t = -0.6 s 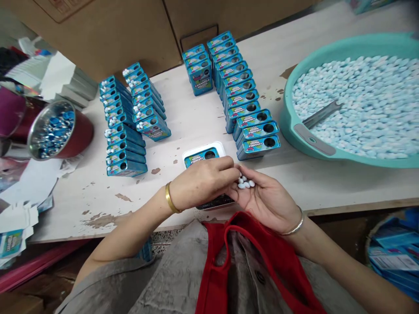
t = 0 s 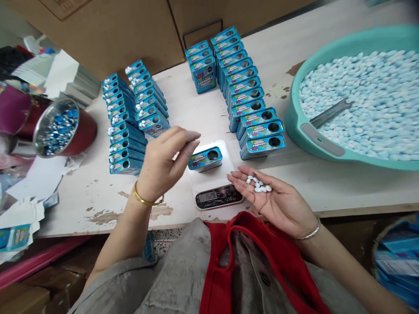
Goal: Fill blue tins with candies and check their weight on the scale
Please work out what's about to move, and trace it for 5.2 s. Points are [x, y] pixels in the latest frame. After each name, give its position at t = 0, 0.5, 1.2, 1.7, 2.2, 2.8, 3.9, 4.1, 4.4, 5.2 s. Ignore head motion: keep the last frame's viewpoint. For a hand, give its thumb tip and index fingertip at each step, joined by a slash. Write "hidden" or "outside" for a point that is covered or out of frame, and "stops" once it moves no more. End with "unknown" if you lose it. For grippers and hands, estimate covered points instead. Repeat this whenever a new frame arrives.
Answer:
blue candy tin: [206, 160] [206, 160] [205, 157] [200, 78] [204, 81] stops
blue candy tin: [154, 124] [154, 124] [154, 124] [154, 124] [154, 125] [217, 159] [211, 159] stops
handful of white-blue candies: [259, 185] [268, 194] [260, 192] [259, 185] [257, 195] [264, 212] [246, 192] [244, 190] [242, 194] [237, 198]
left hand: [199, 146]/[204, 143] [199, 161]/[199, 148] [206, 159]/[205, 144] [200, 81]/[200, 66] [156, 132]/[154, 130] [230, 175]/[224, 161] [229, 179]/[232, 175] [212, 161]/[216, 158] [227, 178]/[231, 173] [257, 233]/[258, 224]
right hand: [254, 175]/[242, 168] [262, 185]/[255, 182] [254, 184]/[246, 180] [254, 175]/[245, 175] [249, 189]/[242, 184] [257, 198]/[246, 197] [247, 183]/[240, 181] [244, 180]/[237, 180] [244, 184]/[236, 185] [253, 207]/[247, 201]

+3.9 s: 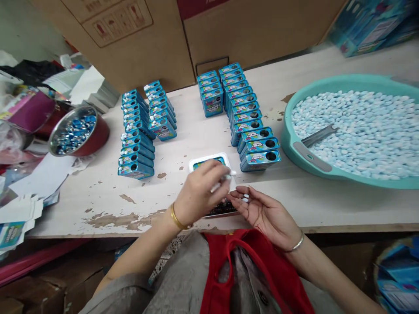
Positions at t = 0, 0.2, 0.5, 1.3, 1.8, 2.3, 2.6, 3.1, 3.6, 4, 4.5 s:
blue candy tin: [209, 163] [209, 163] [209, 163] [209, 163] [212, 168] [219, 160] [219, 160] [209, 168] [208, 162] [209, 105] [215, 107]
handful of white-blue candies: [246, 198] [244, 196] [243, 200] [237, 203] [234, 206] [240, 199] [269, 204] [251, 186] [238, 163] [248, 190] [251, 196]
left hand: [231, 182]/[234, 179] [217, 166]/[221, 164] [230, 181]/[233, 177] [255, 236]/[257, 229] [204, 175]/[206, 170] [224, 182]/[229, 174] [190, 156]/[190, 155] [210, 184]/[208, 159] [210, 171]/[208, 158] [206, 111]/[206, 101] [165, 128]/[162, 124]
right hand: [247, 190]/[241, 188] [245, 187]/[238, 187] [244, 192]/[237, 191] [252, 214]/[247, 209] [228, 195]/[220, 197] [237, 185]/[230, 185] [262, 194]/[257, 189] [236, 171]/[227, 174] [227, 148]/[216, 155] [239, 174]/[231, 181] [244, 185]/[238, 186]

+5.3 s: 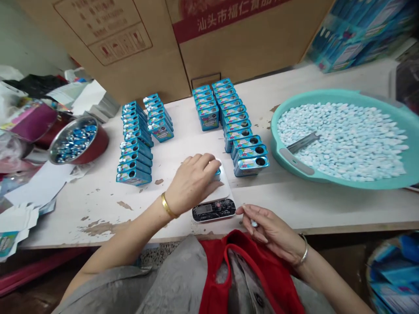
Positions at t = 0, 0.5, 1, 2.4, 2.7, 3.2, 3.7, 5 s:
blue candy tin: [216, 174] [209, 176] [209, 176] [207, 176] [205, 176] [206, 172] [208, 169] [208, 169]
handful of white-blue candies: [255, 224] [262, 235] hidden [230, 192] [230, 192] [236, 191] [244, 212] [234, 193]
left hand: [225, 186]/[220, 174] [262, 236]/[256, 228] [259, 235]/[254, 229] [207, 188]/[218, 185] [205, 189]/[214, 185] [207, 181]/[204, 167] [233, 213]/[234, 199] [221, 178]/[224, 179]
right hand: [244, 208]/[238, 216] [252, 217]/[249, 216] [246, 214]/[236, 215] [227, 180]/[221, 175] [227, 181]/[222, 175] [236, 183]/[229, 178] [241, 200]/[234, 196] [236, 184]/[229, 178]

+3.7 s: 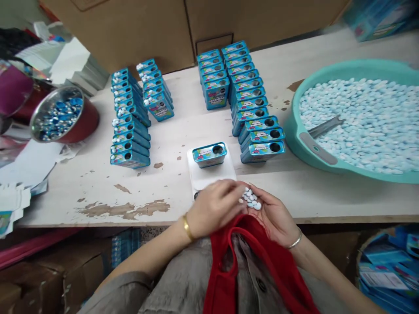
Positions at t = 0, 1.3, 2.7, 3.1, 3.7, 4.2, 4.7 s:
handful of white-blue candies: [251, 200] [244, 180] [249, 194] [251, 192] [267, 216] [257, 198] [250, 180]
left hand: [241, 202]/[243, 187] [232, 163]/[235, 165] [234, 162]/[234, 163] [235, 164]/[237, 155] [264, 213]/[260, 204] [247, 192]/[256, 189] [217, 146]/[218, 145]
right hand: [249, 188]/[241, 183] [246, 170]/[239, 163] [247, 183]/[239, 178] [254, 177]/[239, 173] [258, 202]/[252, 200] [252, 184]/[251, 179] [249, 167]/[240, 161]

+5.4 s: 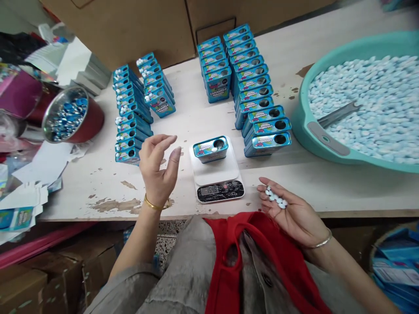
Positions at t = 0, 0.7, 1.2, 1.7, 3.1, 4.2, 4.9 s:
blue candy tin: [211, 149] [213, 147] [209, 92] [215, 92] stops
blue candy tin: [160, 102] [160, 102] [160, 102] [151, 91] [212, 155] [212, 155] [213, 148]
handful of white-blue candies: [276, 198] [267, 200] [264, 194] [262, 194] [271, 219] hidden [263, 192]
left hand: [178, 151]/[177, 139] [217, 163]/[217, 143] [207, 101]/[207, 89] [163, 98]/[157, 89] [267, 217]/[260, 210] [193, 184]/[193, 173] [212, 157]/[205, 145]
right hand: [268, 186]/[262, 178] [262, 181]/[252, 184] [258, 176]/[248, 180] [255, 178]/[246, 181] [260, 199]/[261, 199] [245, 215]/[238, 205] [257, 176]/[252, 184]

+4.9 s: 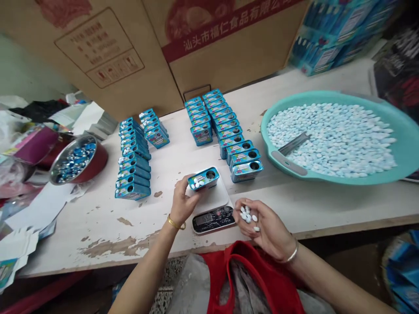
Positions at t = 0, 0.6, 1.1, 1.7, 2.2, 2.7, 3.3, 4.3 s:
blue candy tin: [204, 180] [203, 174] [205, 182] [207, 184] [207, 184] [207, 184] [207, 184] [202, 140]
handful of white-blue candies: [249, 216] [228, 190] [240, 196] [258, 220] [259, 226] [256, 224] [264, 229] [258, 222]
left hand: [203, 187]/[197, 177] [202, 186]/[215, 184] [205, 190]/[198, 178] [257, 232]/[257, 226] [256, 231]/[255, 229] [252, 228]/[253, 226] [215, 247]/[216, 245] [198, 143]/[200, 132]
right hand: [241, 202]/[239, 210] [224, 174]/[224, 174] [236, 182]/[232, 183] [249, 210]/[241, 204] [251, 213]/[244, 207] [246, 210]/[240, 205] [260, 218]/[255, 215] [248, 209]/[247, 208]

